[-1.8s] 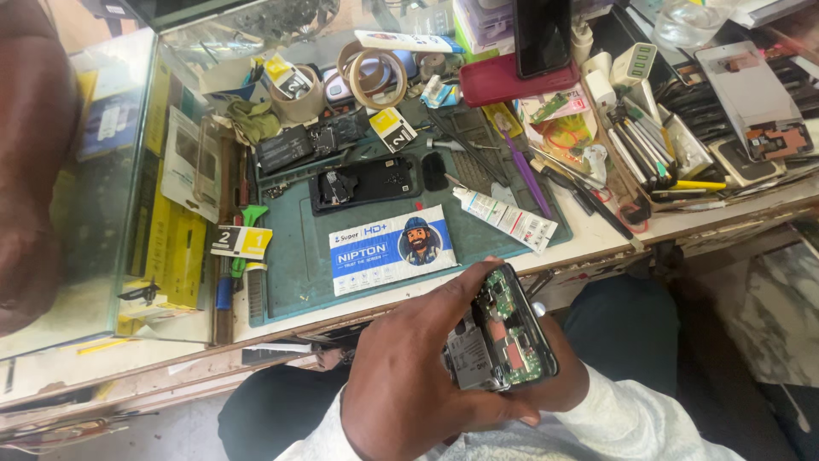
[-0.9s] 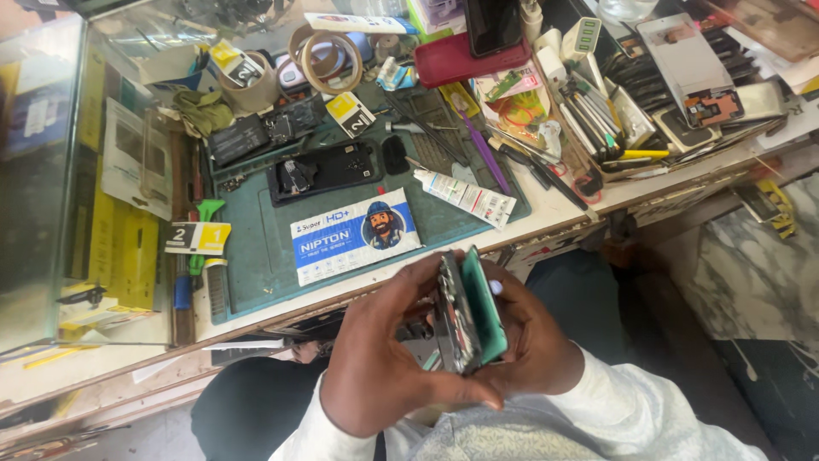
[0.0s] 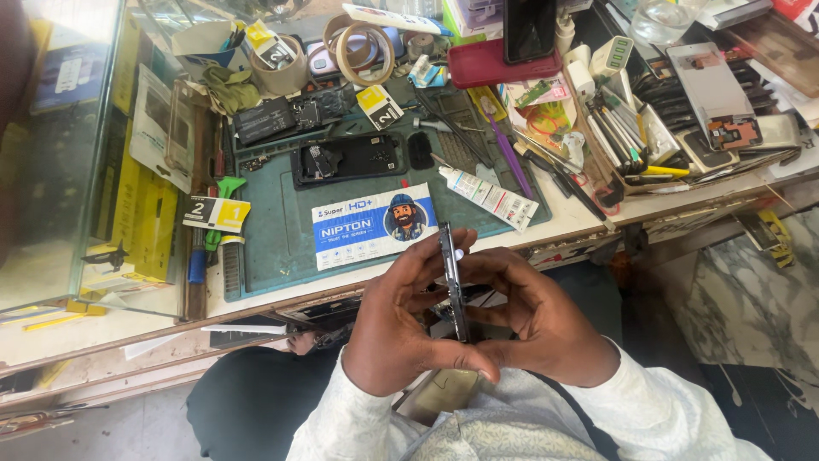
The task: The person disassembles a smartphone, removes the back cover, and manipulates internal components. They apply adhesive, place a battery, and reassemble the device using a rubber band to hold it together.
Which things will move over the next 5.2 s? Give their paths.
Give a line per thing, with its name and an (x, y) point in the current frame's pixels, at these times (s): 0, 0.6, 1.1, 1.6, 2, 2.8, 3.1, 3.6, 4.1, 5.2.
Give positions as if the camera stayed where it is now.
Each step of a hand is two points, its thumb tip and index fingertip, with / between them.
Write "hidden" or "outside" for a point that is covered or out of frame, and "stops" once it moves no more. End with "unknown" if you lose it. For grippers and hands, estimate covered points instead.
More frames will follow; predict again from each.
opened smartphone: (453, 284) (433, 279) (402, 272) (405, 281) (406, 281) (413, 287) (397, 291) (397, 303) (409, 305) (430, 321)
left hand: (488, 378)/(457, 232) (470, 311)/(438, 228) (404, 259)/(391, 229) (400, 259)/(398, 240) (394, 260)/(403, 251) (381, 261)/(407, 225) (385, 270)/(382, 221) (368, 296)/(356, 231) (373, 303)/(375, 284) (449, 341)/(438, 306)
right hand: (481, 357)/(462, 263) (457, 333)/(441, 258) (447, 353)/(449, 277) (446, 325)/(437, 285) (443, 334)/(436, 274) (469, 334)/(438, 311) (455, 384)/(453, 302) (463, 342)/(454, 305) (462, 341)/(454, 305) (453, 334)/(442, 302)

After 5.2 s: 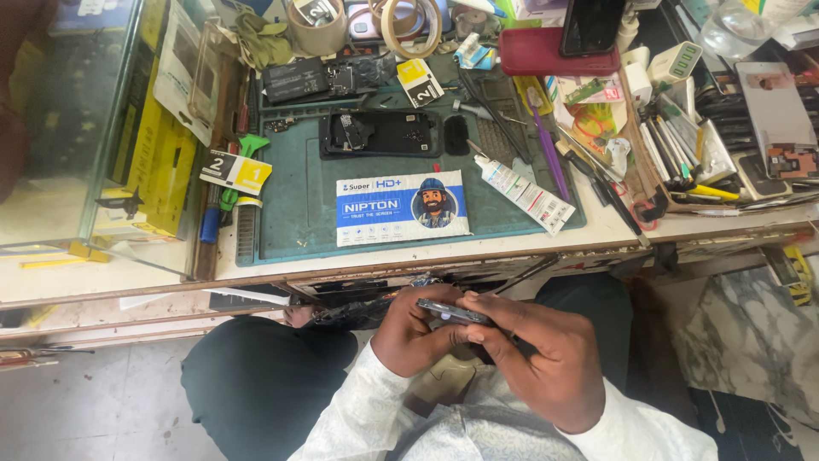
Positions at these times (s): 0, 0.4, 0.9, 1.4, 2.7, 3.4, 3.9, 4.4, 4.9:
opened smartphone: (453, 311) (462, 314) (473, 325) (487, 316) (492, 328) (501, 333) (492, 329) (479, 335) (477, 420)
left hand: (465, 333)/(458, 296) (476, 333)/(475, 313) (471, 332)/(477, 310) (488, 351)/(479, 303) (438, 337)/(443, 322) (442, 346)/(446, 324) (435, 332)/(441, 322) (428, 337)/(436, 326) (463, 403)/(497, 393)
right hand: (482, 328)/(475, 294) (486, 331)/(480, 298) (498, 339)/(487, 308) (528, 328)/(524, 304) (556, 343)/(545, 324) (568, 336)/(562, 318) (556, 319)/(547, 306) (537, 328)/(532, 314) (550, 401)/(542, 397)

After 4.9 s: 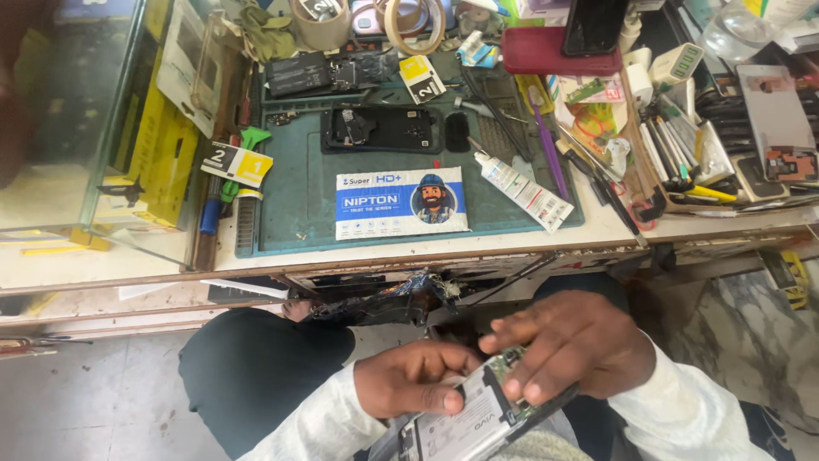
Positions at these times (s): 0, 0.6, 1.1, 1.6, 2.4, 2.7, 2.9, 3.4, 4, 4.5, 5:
opened smartphone: (471, 416) (437, 306) (452, 305) (442, 303) (397, 199) stops
white glue tube: (525, 192) (525, 192) (525, 192) (525, 192) (525, 192) (525, 192) (525, 192) (495, 220) (411, 311) (434, 334) (440, 335)
small white tube cap: hidden hidden hidden hidden hidden hidden hidden (482, 143) (478, 156) (472, 286) (476, 297)
left hand: (457, 401)/(491, 391) (426, 319)/(424, 299) (443, 342)/(434, 301) (432, 327)/(440, 307) (420, 286)/(426, 266) (423, 288)/(429, 269) (425, 296)/(429, 275) (450, 290)/(431, 233) (431, 321)/(422, 298) (452, 342)/(443, 319) (451, 344)/(446, 316)
right hand: (543, 398)/(535, 394) (493, 316)/(470, 291) (475, 321)/(467, 306) (467, 323)/(460, 310) (411, 196)/(414, 185) (416, 197)/(432, 173) (446, 133)/(469, 130) (489, 231)/(503, 185) (472, 157)/(476, 148) (483, 287)/(469, 281) (487, 299)/(474, 291)

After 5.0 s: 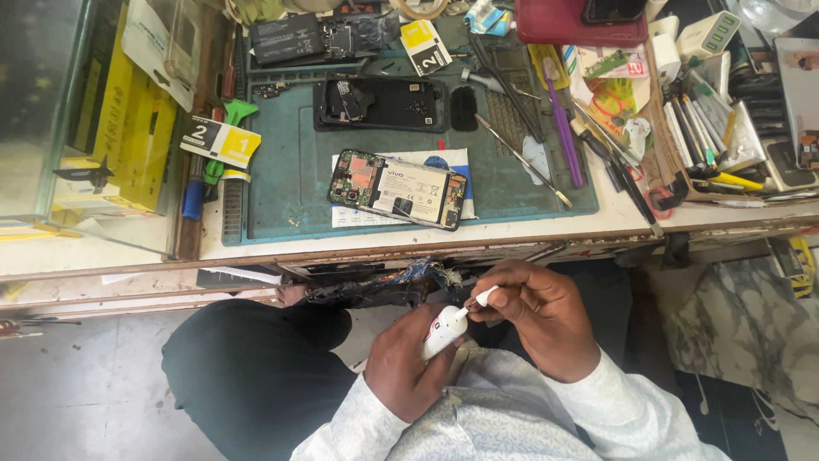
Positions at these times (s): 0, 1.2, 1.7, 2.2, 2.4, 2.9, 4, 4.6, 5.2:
white glue tube: (444, 332) (446, 334) (445, 333) (443, 333) (439, 335) (430, 348) (507, 255) (564, 75) (530, 78)
small white tube cap: (486, 296) (486, 293) (489, 294) (486, 294) (481, 296) (455, 323) hidden hidden (543, 121)
left hand: (457, 343)/(452, 314) (456, 344)/(453, 317) (456, 344)/(452, 317) (453, 345)/(451, 317) (452, 348)/(449, 324) (447, 368)/(440, 352) (428, 351)/(399, 279) (418, 353)/(418, 318) (418, 358)/(418, 329)
right hand: (498, 298)/(482, 287) (496, 294)/(482, 283) (500, 294)/(485, 284) (494, 298)/(482, 285) (491, 303)/(477, 287) (461, 327)/(451, 320) (590, 253)/(584, 234) (594, 104)/(600, 91) (591, 131)/(585, 119)

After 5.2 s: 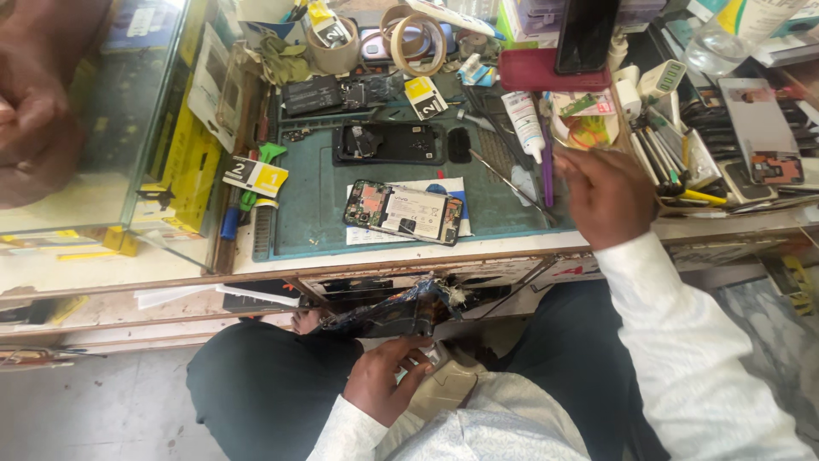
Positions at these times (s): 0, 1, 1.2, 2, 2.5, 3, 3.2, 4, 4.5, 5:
opened smartphone: (403, 213) (403, 213) (403, 213) (420, 215) (402, 216) stops
cream masking tape roll: (417, 45) (417, 45) (417, 45) (417, 45) (417, 45) (417, 53) (410, 52) (394, 211) (408, 320) (394, 345)
left hand: (428, 368)/(427, 342) (420, 398)/(402, 425) (406, 355)/(391, 355) (399, 243)/(356, 188) (393, 197)/(373, 166) (407, 48)/(384, 41) (400, 39)/(383, 35) (405, 229)/(389, 199) (380, 346)/(401, 340) (381, 376)/(394, 356)
right hand: (565, 162)/(560, 153) (565, 355)/(574, 369) (534, 331)/(526, 323) (459, 235)/(456, 173) (471, 205)/(473, 192) (474, 191)/(476, 197) (471, 191)/(472, 195) (445, 245)/(448, 196) (434, 307)/(418, 284) (414, 360)/(401, 313)

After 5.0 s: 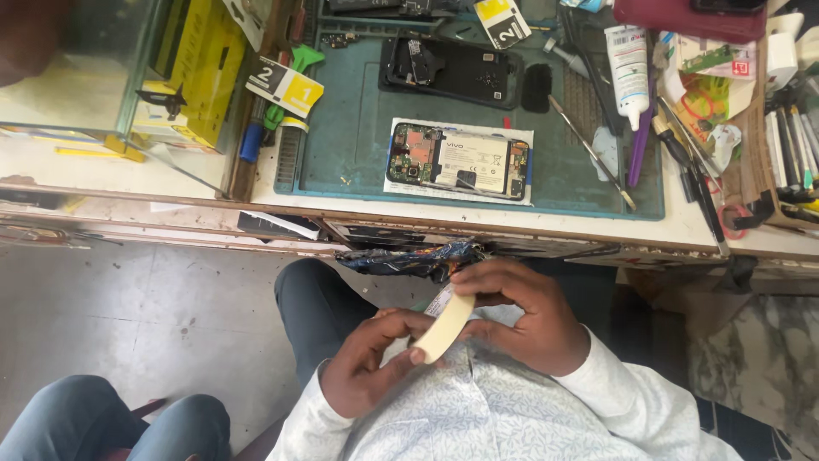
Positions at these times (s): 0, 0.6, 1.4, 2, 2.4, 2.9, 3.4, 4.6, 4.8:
cream masking tape roll: (444, 323) (425, 300) (425, 299) (433, 296) (440, 294) (436, 347) (442, 351) (450, 348) (451, 347)
left hand: (424, 351)/(439, 329) (431, 356)/(447, 308) (434, 356)/(450, 306) (440, 352)/(454, 305) (440, 356)/(457, 311) (412, 313)/(424, 331) (426, 314)/(434, 324) (434, 314)/(439, 318) (432, 310)/(444, 312)
right hand: (461, 339)/(454, 286) (460, 336)/(479, 309) (460, 337)/(468, 320) (470, 329)/(499, 303) (475, 333)/(493, 314) (464, 390)/(474, 349) (468, 390)/(486, 365) (488, 361)/(485, 338) (487, 350)/(482, 333)

